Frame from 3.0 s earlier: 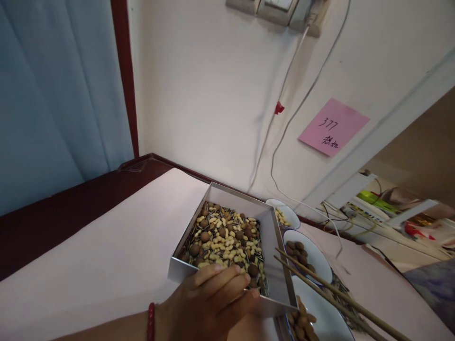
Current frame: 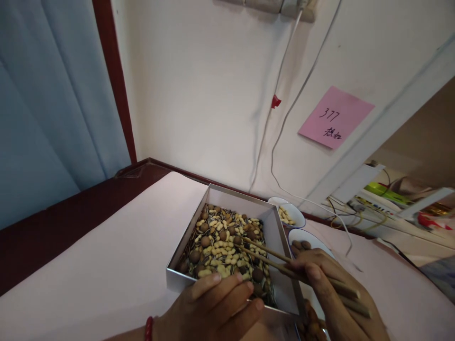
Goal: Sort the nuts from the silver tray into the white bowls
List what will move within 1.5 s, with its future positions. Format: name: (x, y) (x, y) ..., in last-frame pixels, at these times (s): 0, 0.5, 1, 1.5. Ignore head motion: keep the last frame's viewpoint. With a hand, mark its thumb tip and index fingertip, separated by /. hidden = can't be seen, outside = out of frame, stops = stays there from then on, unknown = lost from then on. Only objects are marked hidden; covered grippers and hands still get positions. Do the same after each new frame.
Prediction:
wooden chopsticks: (304, 275) (345, 283) (401, 294) (308, 273)

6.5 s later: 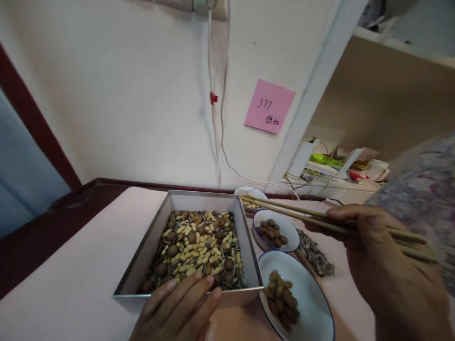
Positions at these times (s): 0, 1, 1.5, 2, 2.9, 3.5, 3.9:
wooden chopsticks: (341, 226) (260, 255) (327, 229) (250, 259) (243, 268) (251, 267) (255, 267)
right hand: (360, 216)/(333, 218) (254, 246)/(255, 265) (335, 240)/(315, 237) (252, 254)/(240, 254) (242, 266)/(239, 285) unknown

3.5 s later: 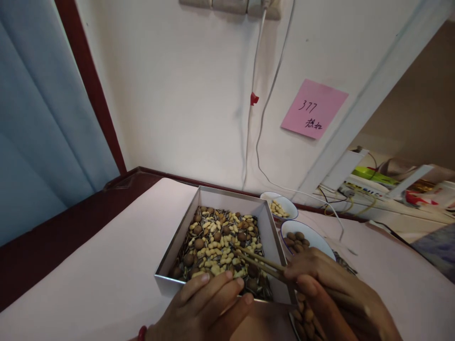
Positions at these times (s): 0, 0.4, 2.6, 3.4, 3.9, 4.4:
wooden chopsticks: (292, 278) (297, 279) (333, 283) (306, 267) (340, 272) (392, 278)
round brown nut: (253, 270) (253, 270) (242, 249) (243, 248) hidden hidden

